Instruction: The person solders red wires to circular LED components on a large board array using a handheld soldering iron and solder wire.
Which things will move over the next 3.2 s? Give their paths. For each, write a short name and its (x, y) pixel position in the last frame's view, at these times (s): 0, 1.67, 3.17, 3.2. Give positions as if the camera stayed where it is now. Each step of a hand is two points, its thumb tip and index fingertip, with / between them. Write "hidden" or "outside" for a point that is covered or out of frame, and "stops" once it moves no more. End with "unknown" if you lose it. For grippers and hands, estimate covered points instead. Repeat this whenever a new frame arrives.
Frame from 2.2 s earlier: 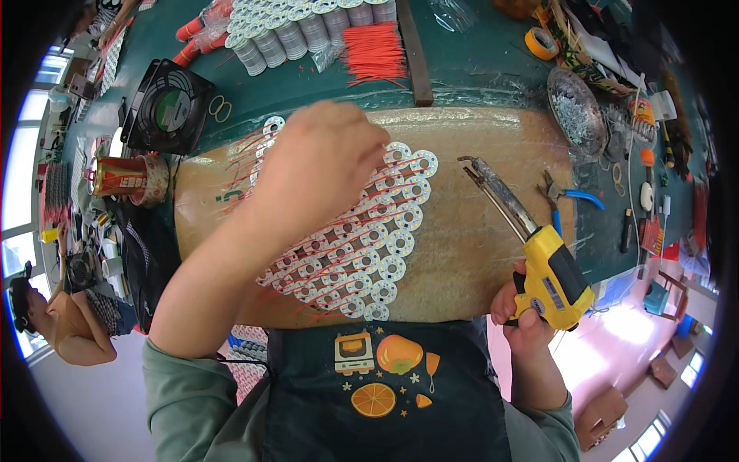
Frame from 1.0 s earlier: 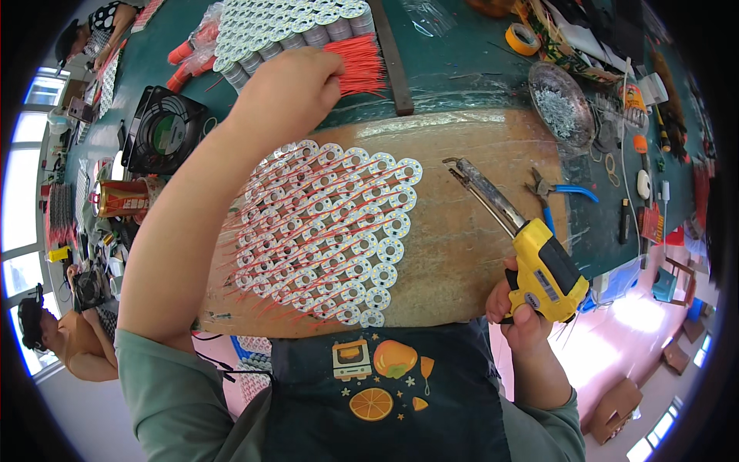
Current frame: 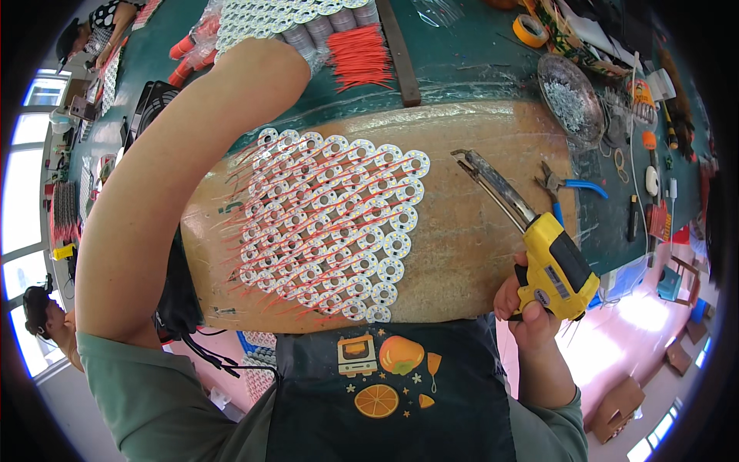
yellow soldering gun: hidden (512, 298) (501, 314) (501, 314)
small bunch of red wires: hidden (408, 236) (397, 249) (397, 250)
left hand: (274, 85)/(276, 82) (372, 253)/(394, 231) (367, 269)/(382, 245) (367, 269)/(383, 245)

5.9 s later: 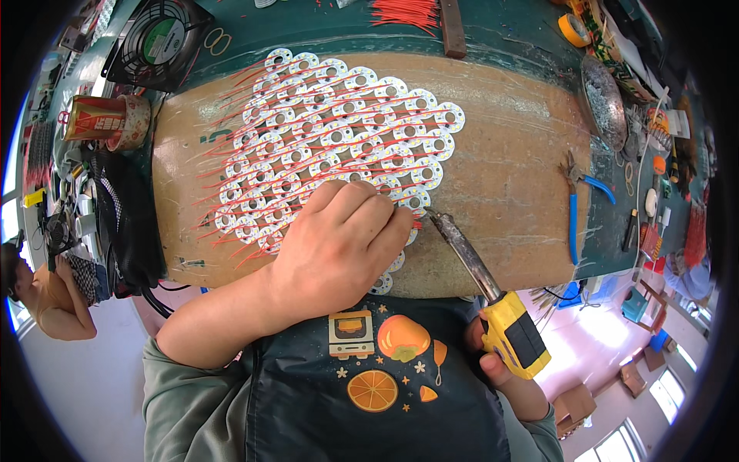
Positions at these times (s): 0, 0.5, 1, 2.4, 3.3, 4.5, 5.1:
yellow soldering gun: (505, 314) (568, 267) (559, 266) (497, 322) (497, 313) (494, 312) (495, 318)
LED board panel with red wires: (330, 152) (330, 152) (330, 152) (330, 152) (315, 142) stops
small bunch of red wires: (417, 224) (410, 229) (398, 232) (401, 239) (381, 220) (386, 227) (370, 239)
left hand: (379, 245)/(402, 217) (369, 236)/(399, 218) (365, 244)/(384, 222) (364, 254)/(385, 233) (345, 231)/(365, 211) (352, 242)/(372, 224) (335, 260)/(357, 238)
right hand: (475, 360)/(479, 346) (539, 298)/(567, 277) (543, 297)/(576, 271) (466, 369)/(473, 340) (471, 360)/(472, 341) (467, 360)/(469, 341) (470, 366)/(466, 329)

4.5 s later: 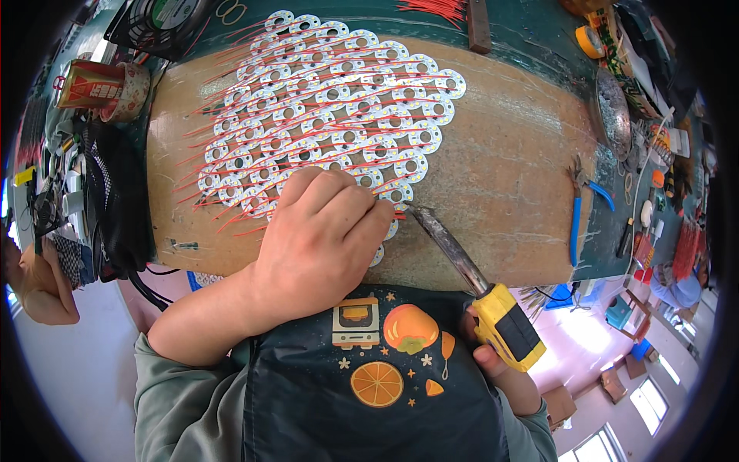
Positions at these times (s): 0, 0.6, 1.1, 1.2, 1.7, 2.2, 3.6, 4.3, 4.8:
yellow soldering gun: (494, 306) (495, 312) (487, 313) (487, 313) (487, 309) (494, 323) (491, 320) (481, 322) (479, 319)
small bunch of red wires: (398, 215) (381, 226) (379, 231) (378, 231) (381, 230) (386, 246) (378, 249) (367, 247) (366, 246)
left hand: (361, 229)/(385, 211) (342, 247)/(369, 224) (343, 247)/(368, 226) (344, 245)/(368, 224) (345, 245)/(370, 224) (351, 261)/(372, 241) (343, 262)/(367, 241) (333, 268)/(356, 252) (336, 266)/(357, 250)
right hand: (468, 354)/(468, 335) (470, 359)/(465, 323) (462, 367)/(458, 320) (460, 369)/(459, 318) (463, 359)/(457, 320) (469, 369)/(464, 331) (464, 366)/(463, 327) (457, 372)/(453, 329) (458, 370)/(452, 328)

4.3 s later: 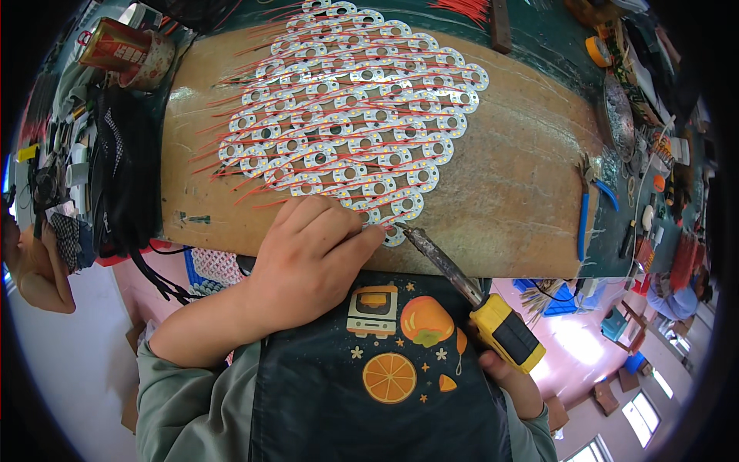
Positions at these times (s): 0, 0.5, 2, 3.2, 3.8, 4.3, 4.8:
yellow soldering gun: (493, 313) (491, 310) (493, 321) (613, 208) (608, 201) (610, 189) (623, 190)
LED board panel with red wires: (348, 102) (348, 104) (348, 104) (345, 120) (350, 102) hidden (78, 269)
left hand: (353, 248)/(379, 231) (355, 247)/(379, 230) (360, 260)/(379, 246) (348, 48)/(367, 12) (305, 7)/outside unknown
right hand: (470, 364)/(465, 321) (471, 362)/(463, 320) (471, 367)/(469, 328) (594, 241)/(591, 206) (582, 232)/(583, 200) (588, 221)/(584, 192) (607, 217)/(599, 181)

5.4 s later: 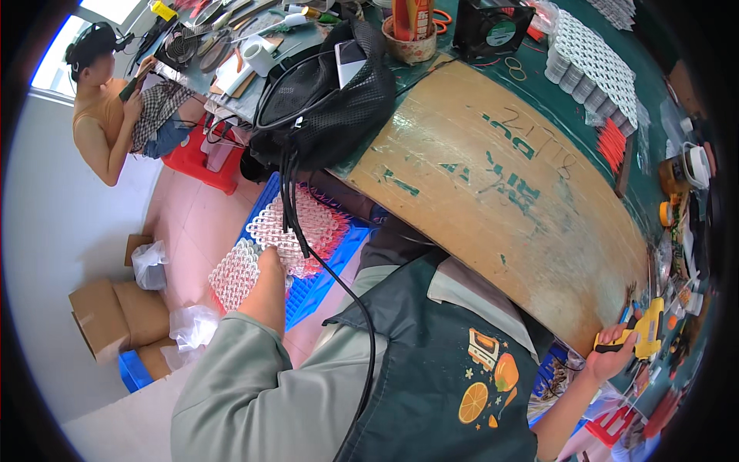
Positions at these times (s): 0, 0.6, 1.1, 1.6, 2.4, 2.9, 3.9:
yellow soldering gun: (650, 318) (638, 322) (629, 321) (633, 321) (637, 319) (638, 318) (628, 305)
LED board panel with red wires: (291, 229) (372, 246) stops
bare white LED board panel: (595, 60) (595, 60) (594, 62) (643, 89) (540, 233) (548, 239) (540, 242)
left hand: (273, 244)/(272, 246) (432, 7)/outside (575, 88)/(582, 69) unknown
right hand: (635, 334)/(637, 311) (622, 338)/(622, 315) (613, 340)/(613, 316) (617, 340)/(616, 317) (619, 337)/(620, 314) (622, 338)/(620, 313) (616, 327)/(608, 298)

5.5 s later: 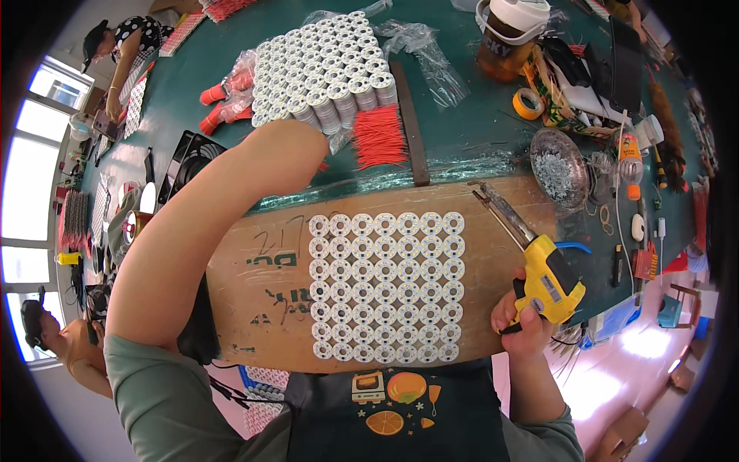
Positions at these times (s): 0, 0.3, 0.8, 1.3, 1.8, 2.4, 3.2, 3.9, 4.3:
yellow soldering gun: (544, 260) (542, 258) (544, 258) (522, 257) (426, 258) (434, 255) (429, 254) (429, 249) (439, 261)
small bunch of red wires: (322, 167) (319, 181) (314, 202) (309, 223) (323, 231) (325, 231) (325, 229) (321, 228) (328, 236)
left hand: (313, 163)/(310, 159) (297, 171)/(295, 169) (297, 169)/(299, 164) (300, 228)/(301, 220) (311, 240)/(310, 227) (310, 248)/(315, 230) (310, 248)/(314, 230) (310, 246)/(312, 228) (315, 252)/(317, 237)
right hand: (524, 311)/(514, 267) (527, 309)/(514, 264) (529, 309)/(514, 265) (509, 319)/(497, 265) (418, 329)/(423, 313) (418, 325)/(425, 276) (417, 320)/(423, 284) (416, 315)/(418, 268) (420, 331)/(425, 278)

